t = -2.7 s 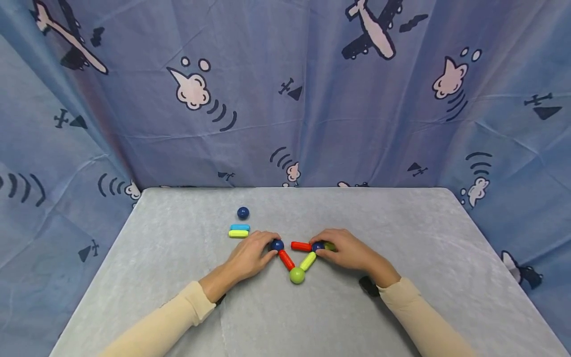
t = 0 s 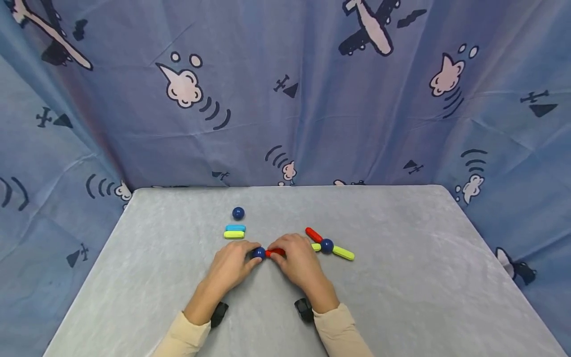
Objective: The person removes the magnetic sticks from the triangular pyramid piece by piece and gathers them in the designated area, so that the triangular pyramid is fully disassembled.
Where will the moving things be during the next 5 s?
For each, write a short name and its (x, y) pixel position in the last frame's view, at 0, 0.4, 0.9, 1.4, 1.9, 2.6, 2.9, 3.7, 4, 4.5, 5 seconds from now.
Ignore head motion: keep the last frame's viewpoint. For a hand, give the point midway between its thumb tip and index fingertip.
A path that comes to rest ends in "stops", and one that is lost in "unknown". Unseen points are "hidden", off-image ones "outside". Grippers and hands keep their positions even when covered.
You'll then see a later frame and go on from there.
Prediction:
dark blue magnetic ball: (260, 254) (260, 254) (259, 253) (259, 254) (259, 254) (242, 243) (222, 223) (223, 216) stops
left hand: (271, 253) (270, 253) (270, 253) (270, 253) (270, 254) (253, 242) (234, 221) (234, 216) stops
right hand: (279, 253) (279, 253) (279, 254) (296, 249) (328, 247) stops

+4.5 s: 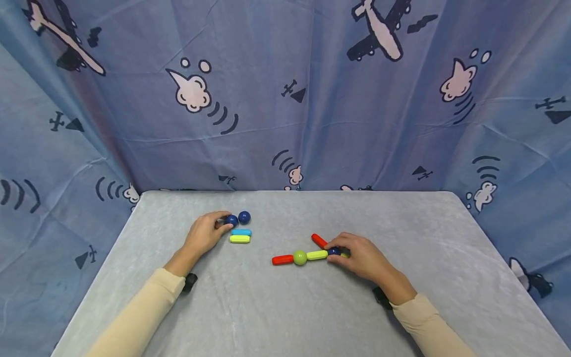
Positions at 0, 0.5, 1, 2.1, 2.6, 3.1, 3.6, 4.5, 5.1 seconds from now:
left hand: (242, 219) (243, 219) (243, 218) (244, 219) (244, 218) (253, 220) (293, 259) stops
right hand: (335, 255) (335, 255) (335, 255) (336, 255) (335, 254) (323, 253) (305, 258) stops

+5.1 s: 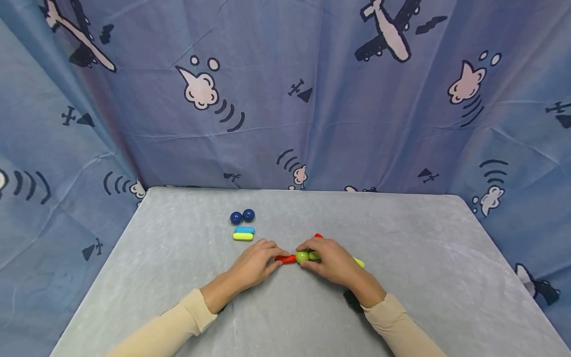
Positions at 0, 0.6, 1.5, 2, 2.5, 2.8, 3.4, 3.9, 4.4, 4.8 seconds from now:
red magnetic stick: (285, 259) (285, 260) (285, 259) (285, 260) (282, 262) (267, 252) (246, 248) (237, 243) stops
left hand: (296, 259) (296, 259) (293, 261) (295, 260) (291, 262) (276, 253) (253, 247) (247, 243) stops

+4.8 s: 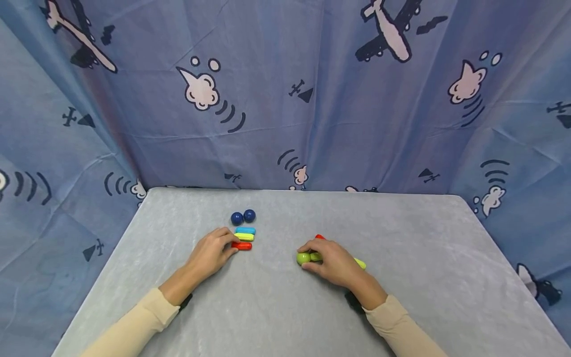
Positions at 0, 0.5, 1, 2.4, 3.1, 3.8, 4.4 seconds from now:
left hand: (249, 246) (248, 245) (248, 244) (247, 242) (249, 243) (314, 255) (316, 259)

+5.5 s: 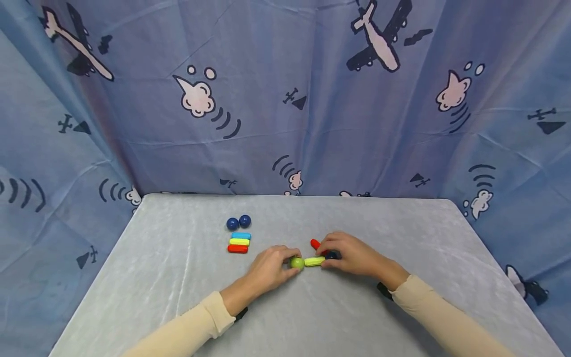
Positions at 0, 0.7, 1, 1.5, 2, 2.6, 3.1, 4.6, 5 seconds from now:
green magnetic ball: (297, 264) (296, 263) (292, 263) (268, 252) (238, 241) (217, 230) stops
left hand: (311, 265) (308, 264) (305, 263) (281, 252) (252, 240) (230, 228) stops
right hand: (327, 262) (337, 259) stops

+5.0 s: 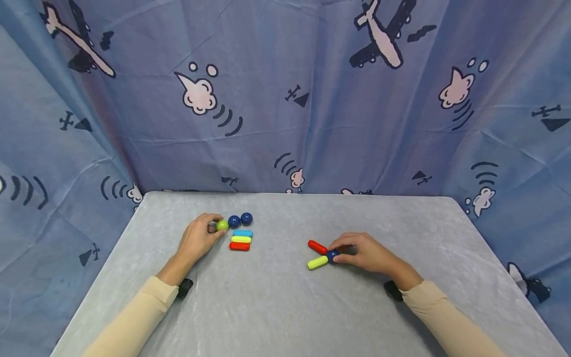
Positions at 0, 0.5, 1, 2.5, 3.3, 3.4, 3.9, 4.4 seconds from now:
lime yellow magnetic stick: (318, 262) (315, 266) (311, 265) (303, 267) (302, 268) (302, 268) (298, 268) (292, 266)
blue ball with red and lime sticks attached: (333, 256) (329, 257) (326, 258) (318, 261) stops
left hand: (235, 225) (235, 226) (236, 220) (316, 268) (313, 269) (314, 269) (308, 268) (301, 266)
right hand: (340, 255) (335, 257) (332, 258) (324, 261) stops

